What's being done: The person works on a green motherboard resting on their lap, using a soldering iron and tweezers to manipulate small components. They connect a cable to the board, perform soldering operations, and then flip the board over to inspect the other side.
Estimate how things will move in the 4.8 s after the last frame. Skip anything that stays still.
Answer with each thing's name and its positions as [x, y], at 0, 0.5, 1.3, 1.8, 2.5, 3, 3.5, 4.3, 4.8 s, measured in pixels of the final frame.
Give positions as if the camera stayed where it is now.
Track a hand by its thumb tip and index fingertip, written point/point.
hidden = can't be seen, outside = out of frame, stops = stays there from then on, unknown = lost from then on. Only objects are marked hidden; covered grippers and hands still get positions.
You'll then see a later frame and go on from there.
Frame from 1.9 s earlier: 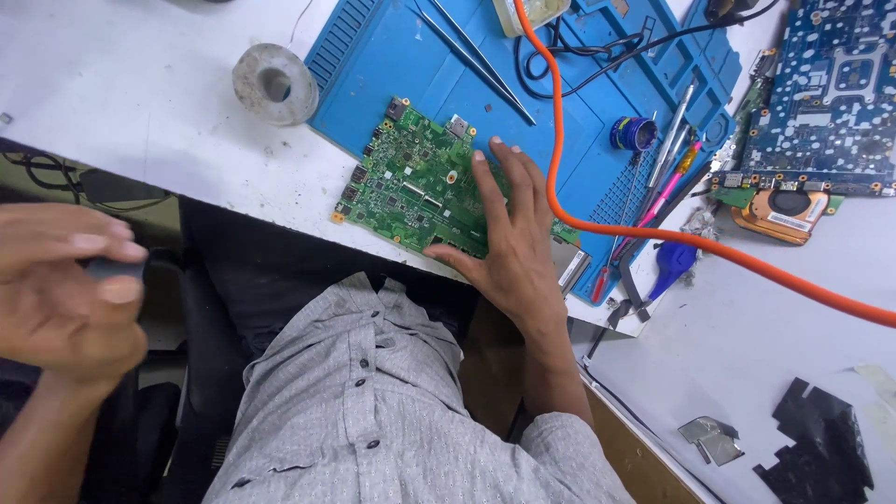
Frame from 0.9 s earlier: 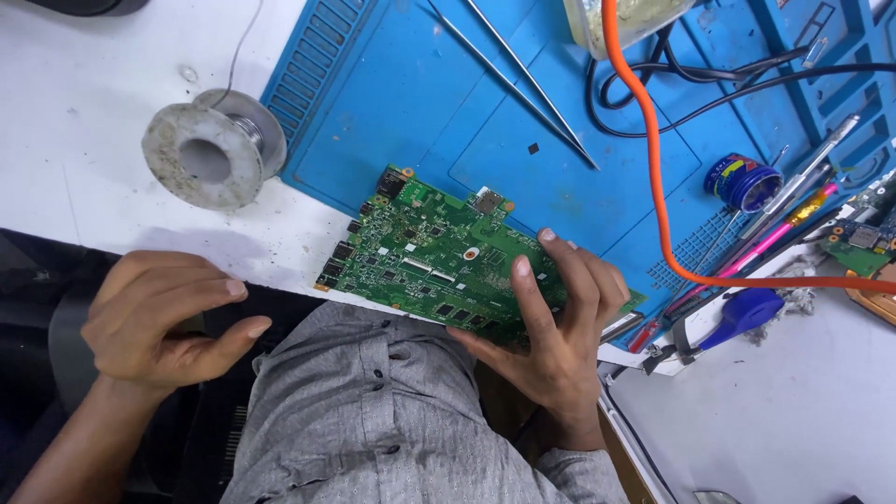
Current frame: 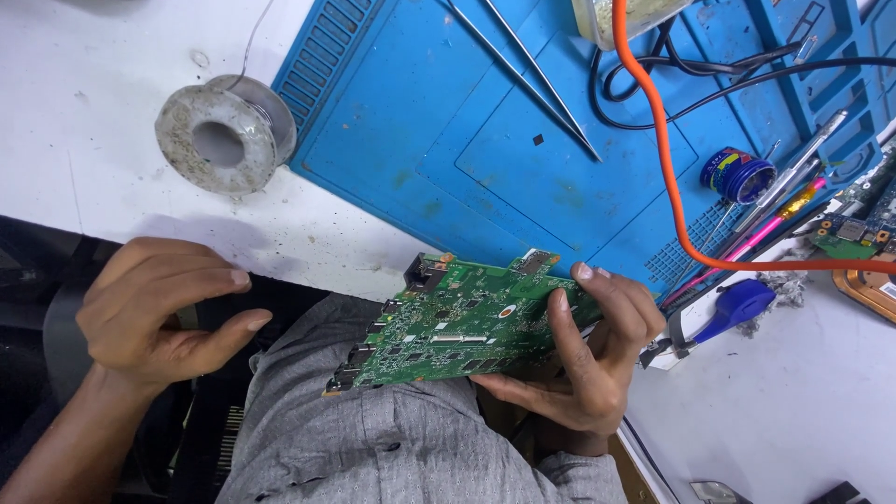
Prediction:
green laptop motherboard: [479, 322] [476, 329] [478, 330] [463, 284] [450, 312] [457, 379] stops
left hand: [268, 306]/[236, 281] [268, 303]/[235, 282] [268, 307]/[237, 285] [192, 332]/[169, 312] [1, 211]/outside outside outside/[143, 489] [91, 436]/[138, 374] unknown
right hand: [467, 374]/[551, 294] [471, 378]/[548, 297] [475, 380]/[551, 298] [442, 346]/[501, 272] [435, 370]/[485, 314] outside/[135, 456] outside outside outside

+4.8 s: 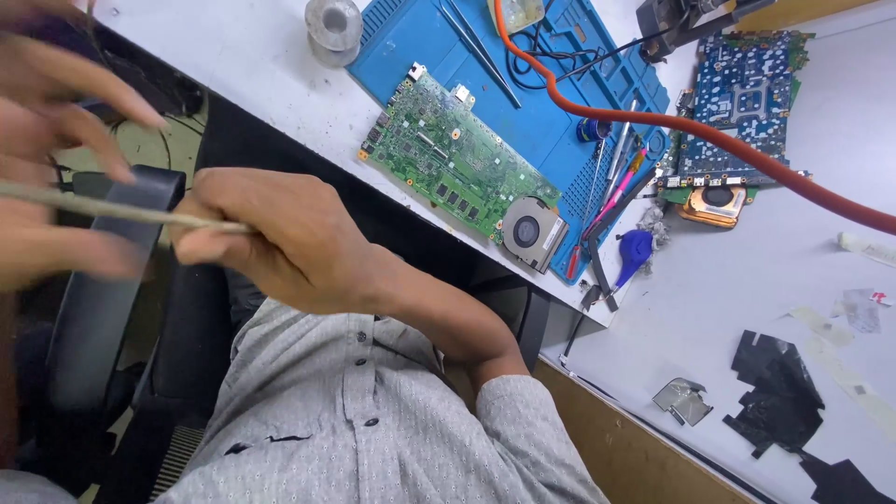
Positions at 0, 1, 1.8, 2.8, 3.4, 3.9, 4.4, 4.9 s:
green laptop motherboard: [465, 168] [465, 168] [460, 161] [429, 179] stops
grey cable with white plug: [147, 214] [202, 199] [251, 99] [251, 102] [252, 102] [255, 113] [264, 112] [262, 118]
right hand: [184, 250]/[171, 249] [282, 197]/[265, 189] [433, 222]/[485, 121] [409, 245]/[454, 156] [408, 245]/[452, 158] [406, 248]/[447, 166] stops

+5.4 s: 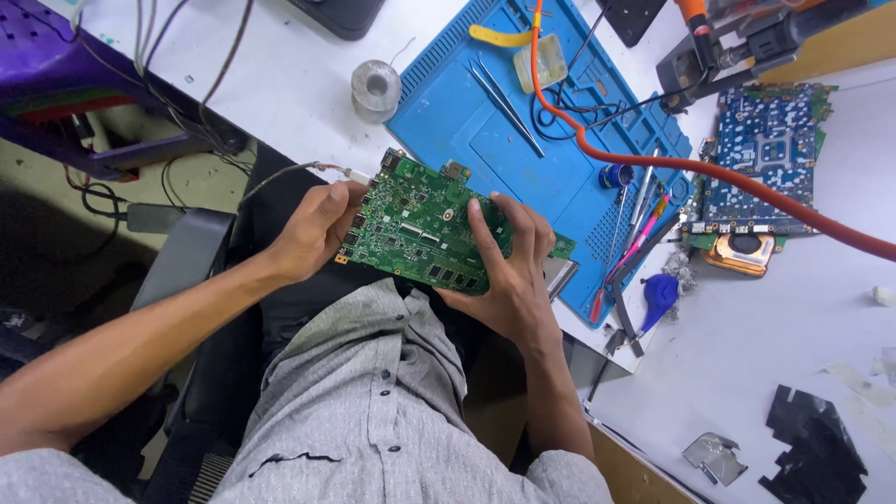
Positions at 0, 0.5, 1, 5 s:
left hand: [332, 183]/[357, 221] [320, 179]/[358, 188] [328, 174]/[361, 182] unknown

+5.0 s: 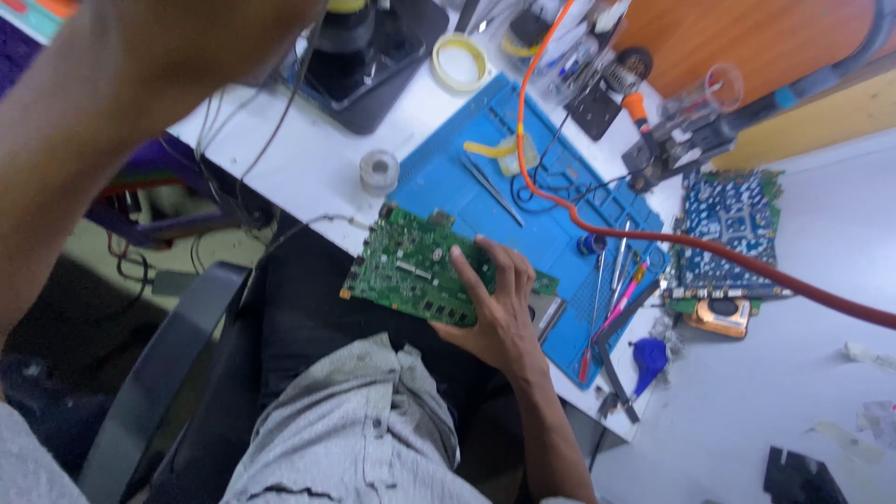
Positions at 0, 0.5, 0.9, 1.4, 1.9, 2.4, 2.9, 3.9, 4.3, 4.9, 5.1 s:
green laptop motherboard: [445, 274] [440, 274] [436, 280] [438, 282] [438, 281] [438, 281] [440, 281] [434, 294] [439, 303] [443, 310] [441, 311]
grey cable with white plug: [319, 218] hidden hidden hidden hidden hidden hidden [349, 255] [353, 260] stops
right hand: [430, 324]/[449, 250] [418, 324]/[448, 259] [423, 329]/[438, 257] [425, 331]/[437, 259] [423, 330]/[438, 259] [422, 331]/[437, 260] [425, 330]/[440, 259] [427, 340]/[441, 269] [424, 349]/[442, 280] [423, 358]/[445, 288] [422, 361]/[447, 289]

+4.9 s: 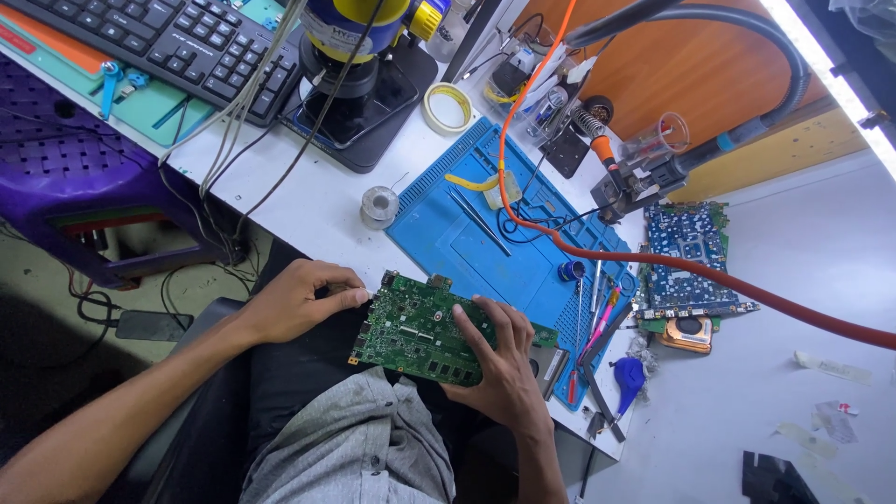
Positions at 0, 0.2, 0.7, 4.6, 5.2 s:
green laptop motherboard: [451, 336] [450, 337] [515, 313] [486, 289] [486, 289]
grey cable with white plug: [367, 295] [367, 294] [276, 230] hidden hidden
metal tweezers: [480, 221] [480, 221] [480, 221] [531, 297] [511, 287]
black hot air gun: [666, 176] [666, 176] [666, 176] hidden [415, 199]
left hand: [366, 296]/[369, 302] [366, 295]/[369, 302] [278, 230]/[273, 242] unknown
right hand: [432, 384]/[455, 314] [432, 387]/[456, 315] [495, 359]/[542, 286] [519, 289]/[526, 276] [497, 276]/[504, 270]

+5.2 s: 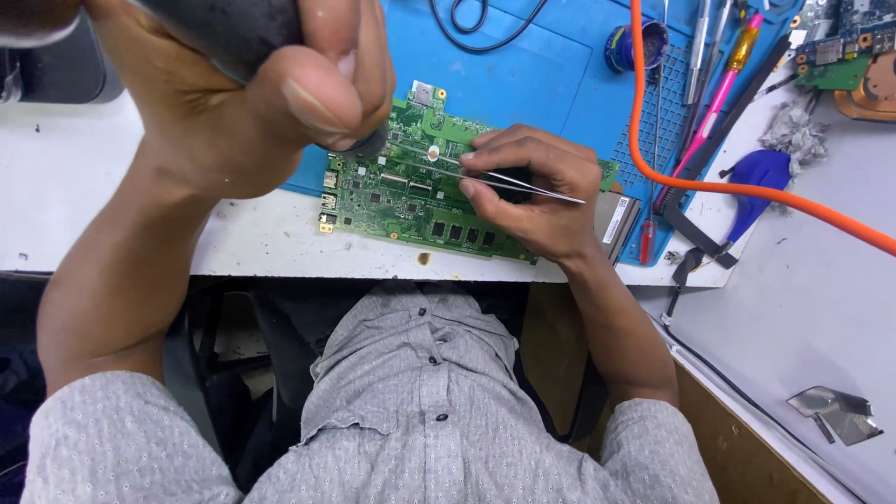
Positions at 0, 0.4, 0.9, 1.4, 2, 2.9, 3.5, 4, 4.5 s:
black hot air gun: [266, 42] [289, 84] [277, 69] [282, 75] [280, 72] [280, 82] [281, 84] [273, 85] [264, 79]
left hand: [348, 102]/[323, 85] [361, 119]/[318, 120] [415, 139]/[353, 97] [422, 144]/[366, 128] [425, 130]/[355, 116] [430, 154]/[363, 136] [429, 157]/[362, 134] [427, 138]/[354, 138] [413, 123]/[344, 131]

